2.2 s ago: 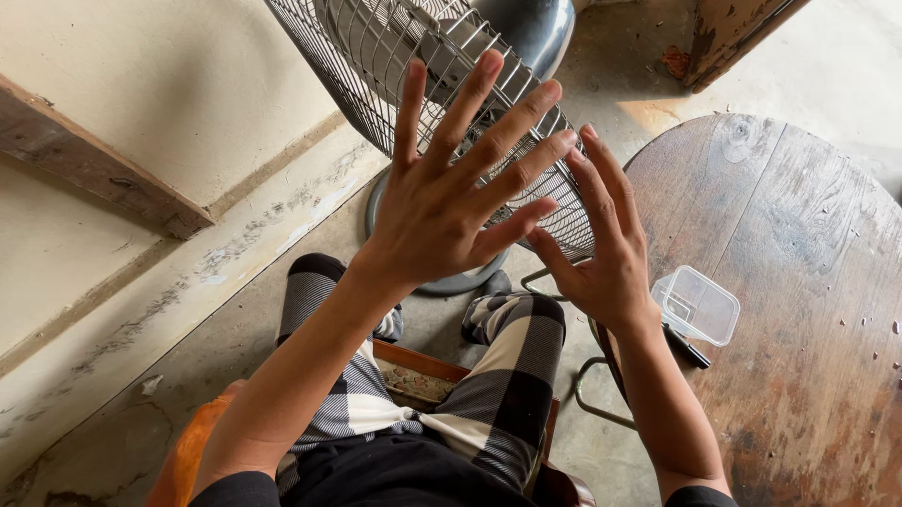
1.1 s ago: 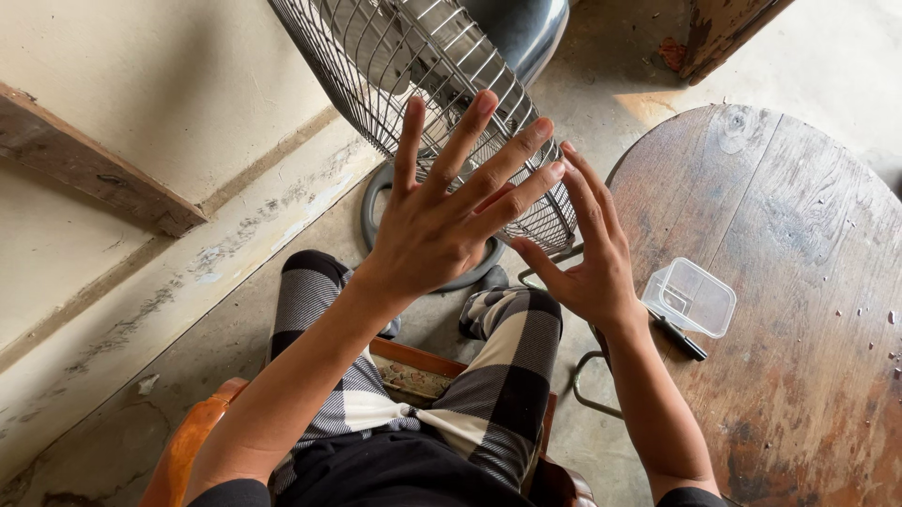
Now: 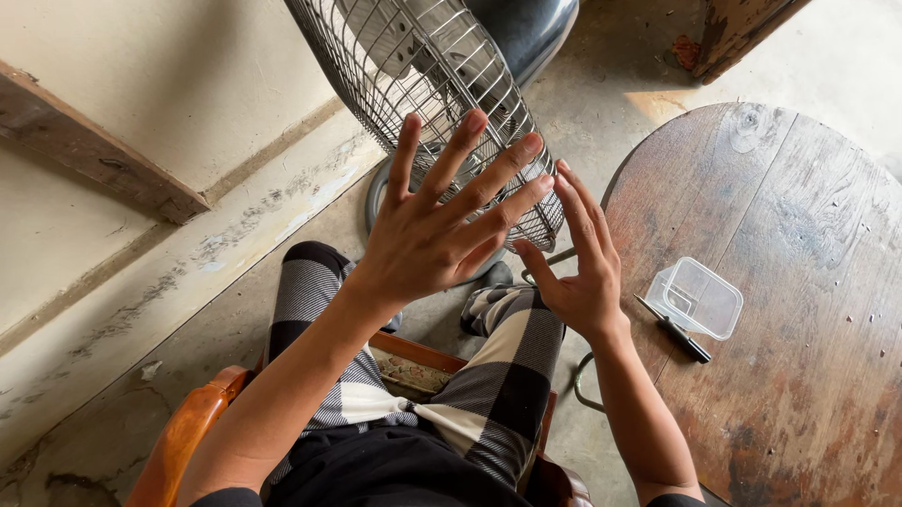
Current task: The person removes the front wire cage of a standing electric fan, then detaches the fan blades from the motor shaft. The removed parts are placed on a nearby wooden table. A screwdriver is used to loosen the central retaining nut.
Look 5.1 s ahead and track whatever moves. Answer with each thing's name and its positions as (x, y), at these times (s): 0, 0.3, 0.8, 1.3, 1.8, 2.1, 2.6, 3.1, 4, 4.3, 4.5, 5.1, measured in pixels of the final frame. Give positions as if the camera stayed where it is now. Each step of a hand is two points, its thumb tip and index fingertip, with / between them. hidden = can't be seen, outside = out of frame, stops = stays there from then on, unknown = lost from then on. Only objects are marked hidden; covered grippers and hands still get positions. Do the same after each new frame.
standing electric fan with wire cage: (440, 92) (442, 85) (441, 79) (444, 81) (440, 88) (440, 92) (441, 94) (444, 95) (432, 79) (406, 68) (402, 63) (423, 70)
left hand: (514, 212)/(546, 184) (519, 235)/(541, 187) (516, 237)/(537, 190) (515, 233)/(542, 187) (508, 227)/(529, 183) (509, 225)/(525, 179) (515, 222)/(519, 179) (508, 219)/(518, 176) (496, 203)/(492, 140) (472, 185)/(440, 82) (472, 183)/(441, 87) (520, 225)/(521, 170)
right hand: (516, 245)/(558, 179) (523, 238)/(562, 184) (532, 234)/(563, 194) (528, 238)/(551, 217) (524, 234)/(546, 218) (525, 236)/(547, 221) (530, 241)/(551, 225) (540, 246)/(553, 234) (555, 225)/(546, 172) (501, 183)/(487, 111) (505, 153)/(478, 92) (526, 242)/(549, 180)

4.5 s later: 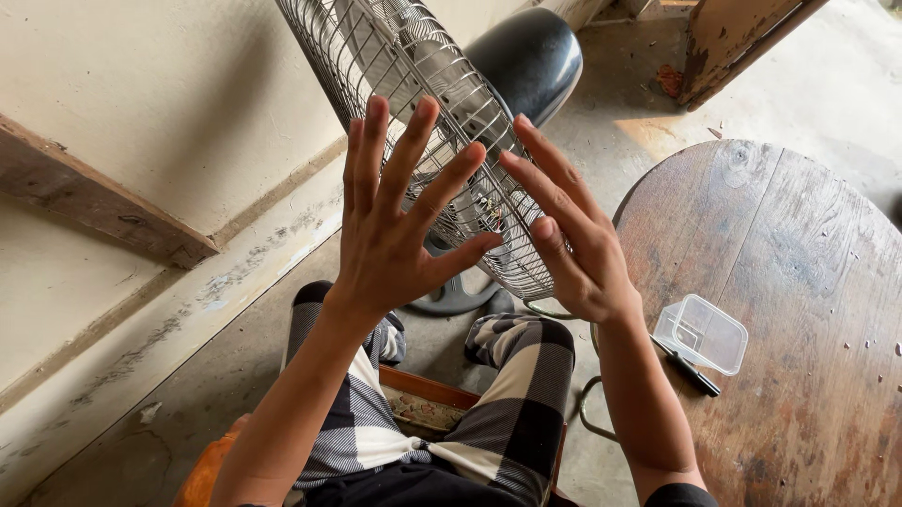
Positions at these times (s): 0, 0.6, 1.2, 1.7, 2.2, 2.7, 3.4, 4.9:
standing electric fan with wire cage: (434, 134) (449, 132) (470, 158) (472, 156) (470, 152) (469, 154) (470, 154) (474, 143)
left hand: (500, 241)/(475, 157) (545, 278)/(550, 230) (540, 296)/(528, 236) (519, 299)/(484, 255) (506, 292)/(468, 247) (502, 294)/(466, 250) (514, 295)/(479, 253) (540, 287)/(531, 227)
right hand: (539, 222)/(509, 160) (551, 293)/(574, 235) (600, 297)/(581, 240) (580, 287)/(587, 239) (579, 288)/(575, 247) (578, 293)/(571, 261) (592, 306)/(597, 251) (555, 291)/(590, 242)

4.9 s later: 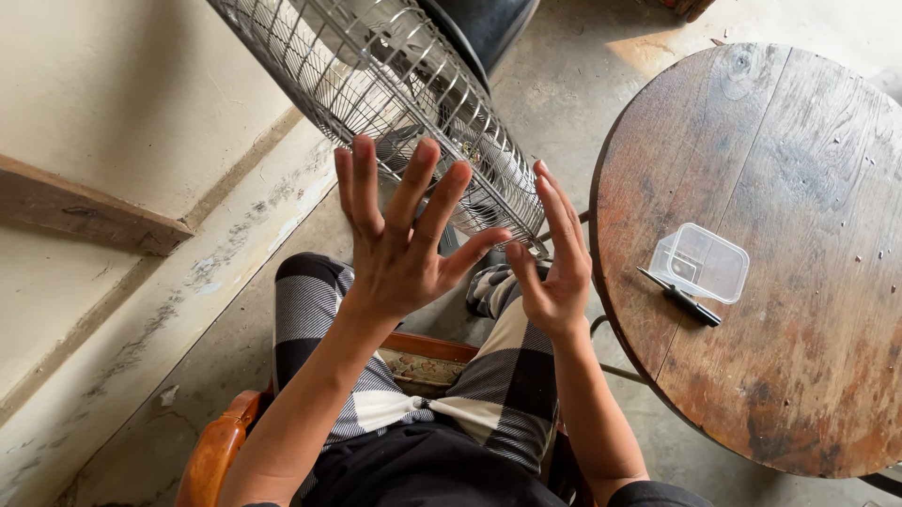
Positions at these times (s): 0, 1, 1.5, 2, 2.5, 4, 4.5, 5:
standing electric fan with wire cage: (395, 82) (375, 112) (343, 134) (337, 145) (358, 156) (359, 158) (371, 132) (409, 111)
left hand: (496, 235)/(464, 167) (478, 260)/(399, 213) (425, 273)/(411, 281) (437, 285)/(437, 263) (446, 258)/(445, 236) (440, 276)/(427, 250) (439, 251)/(434, 220) (466, 222)/(377, 172)
right hand: (512, 238)/(542, 179) (588, 232)/(534, 199) (578, 214)/(524, 196) (508, 218)/(509, 192) (502, 216)/(501, 198) (502, 218)/(505, 199) (512, 218)/(515, 198) (538, 232)/(537, 204)

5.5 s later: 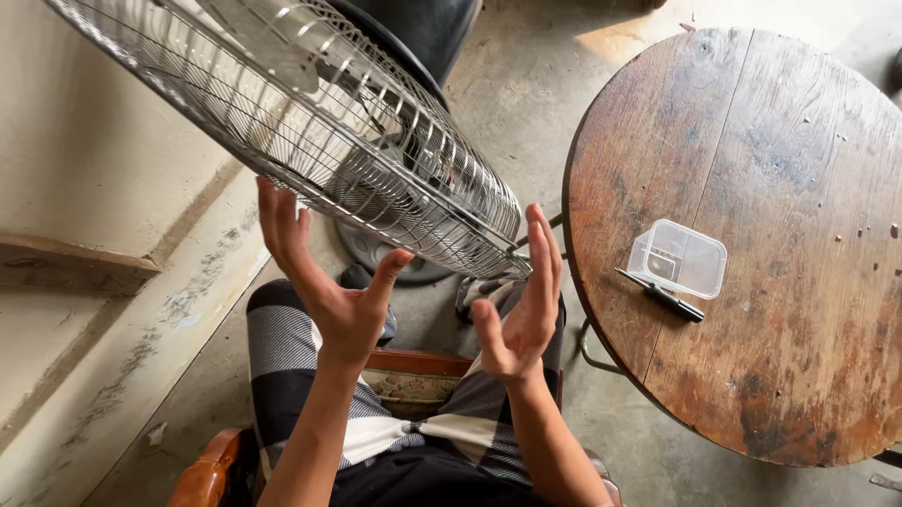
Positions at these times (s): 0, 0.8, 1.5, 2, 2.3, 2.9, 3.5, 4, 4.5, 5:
standing electric fan with wire cage: (331, 120) (258, 124) (277, 118) (321, 128) (334, 137) (338, 140) (335, 138) (333, 141) (361, 143) (368, 147)
left hand: (408, 260)/(290, 207) (291, 209)/(214, 144) (128, 84)/outside (214, 152)/outside (253, 176)/(128, 10) (269, 193)/(121, 45) (250, 206)/(66, 50) (249, 217)/(79, 32) (282, 224)/(116, 74) (290, 236)/(138, 113)
right hand: (477, 299)/(537, 227) (417, 243)/(446, 196) (474, 236)/(498, 194) (601, 204)/(600, 178) (619, 172)/(625, 155) (623, 150)/(631, 160) (615, 163)/(626, 175) (598, 179)/(616, 161) (646, 128)/(638, 81) (574, 135)/(618, 39)

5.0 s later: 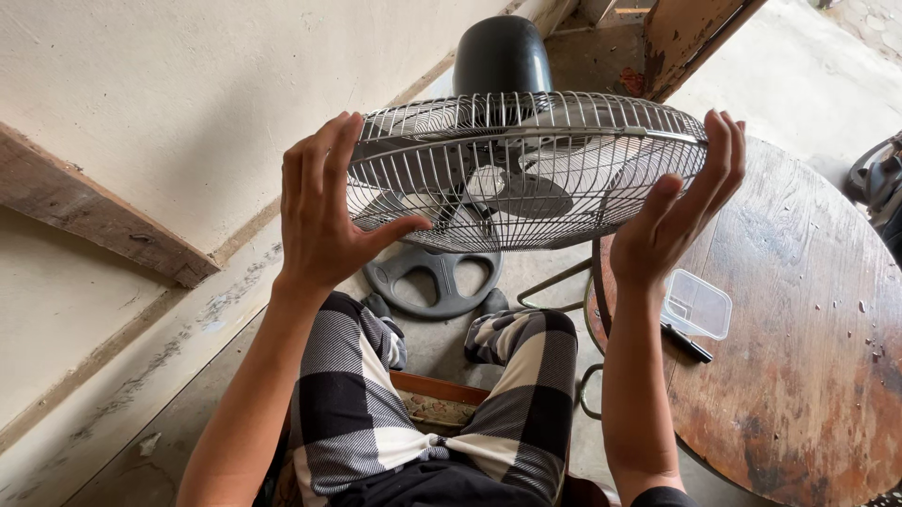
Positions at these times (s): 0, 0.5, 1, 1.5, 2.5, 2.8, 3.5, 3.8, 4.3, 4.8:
standing electric fan with wire cage: (519, 169) (528, 172) (531, 172) (529, 173) (541, 170) (541, 166) (544, 162) stops
left hand: (430, 230)/(355, 119) (432, 244)/(372, 148) (370, 226)/(353, 190) (369, 225)/(363, 206) (409, 256)/(395, 229) (394, 253)/(390, 229) (395, 251)/(382, 215) (390, 234)/(381, 213) (416, 233)/(401, 208) (420, 231)/(407, 209)
right hand: (678, 180)/(708, 122) (590, 202)/(673, 148) (547, 220)/(636, 181) (466, 245)/(565, 213) (457, 257)/(575, 224) (458, 254)/(576, 221) (461, 241)/(578, 211) (460, 240)/(576, 211) (474, 238)/(588, 196) (477, 238)/(592, 202)

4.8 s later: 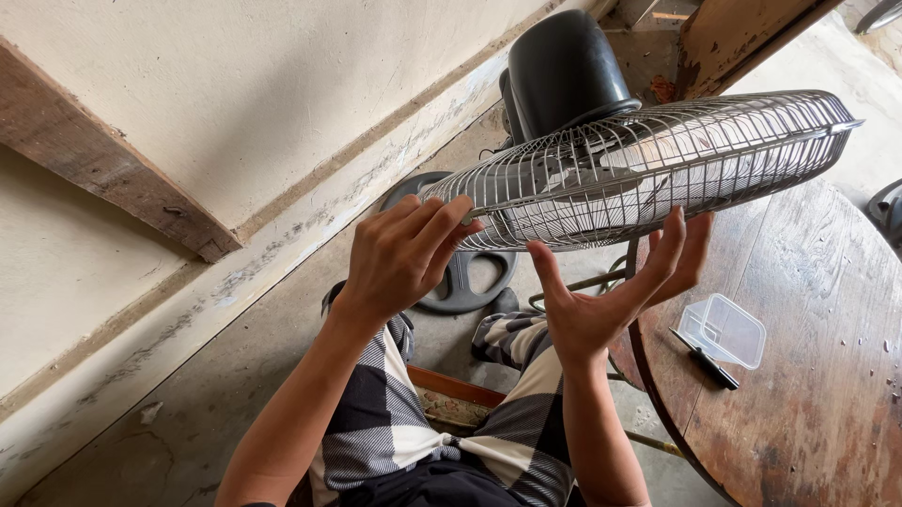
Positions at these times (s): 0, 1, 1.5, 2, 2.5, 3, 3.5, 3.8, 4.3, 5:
standing electric fan with wire cage: (623, 170) (626, 171) (619, 174) (619, 175) (616, 177) (615, 177) (599, 172) (592, 173) (591, 174) (608, 181)
left hand: (476, 231)/(466, 206) (473, 237)/(462, 217) (461, 226)/(451, 207) (466, 232)/(453, 209) (464, 225)/(450, 199) (455, 212)/(443, 188) (420, 181)/(413, 163) (403, 170)/(399, 153) (403, 175)/(397, 148) (447, 214)/(431, 185)
right hand: (532, 244)/(668, 224) (536, 247)/(674, 227) (537, 244)/(663, 219) (541, 239)/(661, 220) (540, 240)/(657, 219) (549, 228)/(656, 191) (580, 210)/(685, 157) (596, 211)/(702, 157) (528, 196)/(596, 130) (552, 212)/(592, 152)

